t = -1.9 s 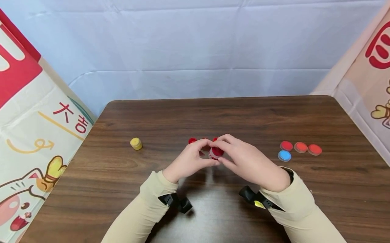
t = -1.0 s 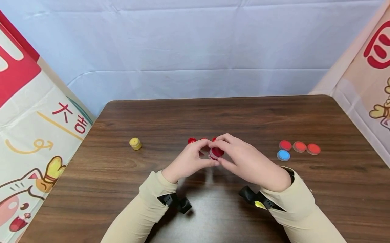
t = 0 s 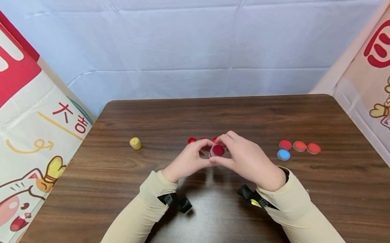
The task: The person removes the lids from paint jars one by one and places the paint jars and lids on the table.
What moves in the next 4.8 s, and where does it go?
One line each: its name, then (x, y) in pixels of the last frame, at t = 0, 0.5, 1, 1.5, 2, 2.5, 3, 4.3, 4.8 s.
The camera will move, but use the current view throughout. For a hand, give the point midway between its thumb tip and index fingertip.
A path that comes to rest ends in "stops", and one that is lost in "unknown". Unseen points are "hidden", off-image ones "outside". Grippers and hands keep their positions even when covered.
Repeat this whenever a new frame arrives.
dark red paint jar: (213, 155) (214, 156) (212, 155) (212, 157) (204, 155) stops
dark red jar lid: (218, 151) (217, 152) (217, 150) (230, 151) (276, 148) (295, 154) (296, 155) (295, 156) (293, 158)
left hand: (223, 156) (223, 157) (223, 156) (221, 157) (211, 156) (210, 155) (211, 155) (145, 141) (143, 142)
right hand: (218, 155) (217, 154) (219, 155) (232, 153) (277, 149) (298, 155) stops

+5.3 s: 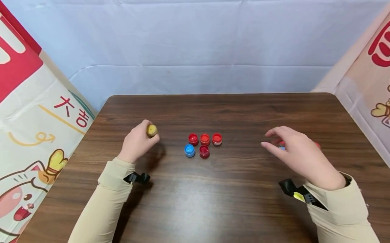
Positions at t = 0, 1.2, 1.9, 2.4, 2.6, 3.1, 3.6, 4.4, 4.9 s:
yellow paint jar: (152, 132) (218, 152) (218, 153) (215, 152) (215, 152) (217, 151) stops
yellow jar lid: (152, 129) (223, 148) stops
left hand: (160, 132) (226, 153) stops
right hand: (267, 141) (226, 154) (225, 154) (223, 153) (222, 154) (224, 152) stops

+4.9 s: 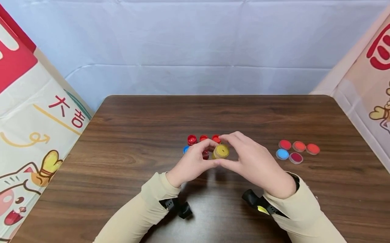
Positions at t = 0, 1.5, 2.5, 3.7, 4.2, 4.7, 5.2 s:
right hand: (222, 152) (222, 153) (222, 153) (235, 151) (221, 150) (222, 153) (224, 155)

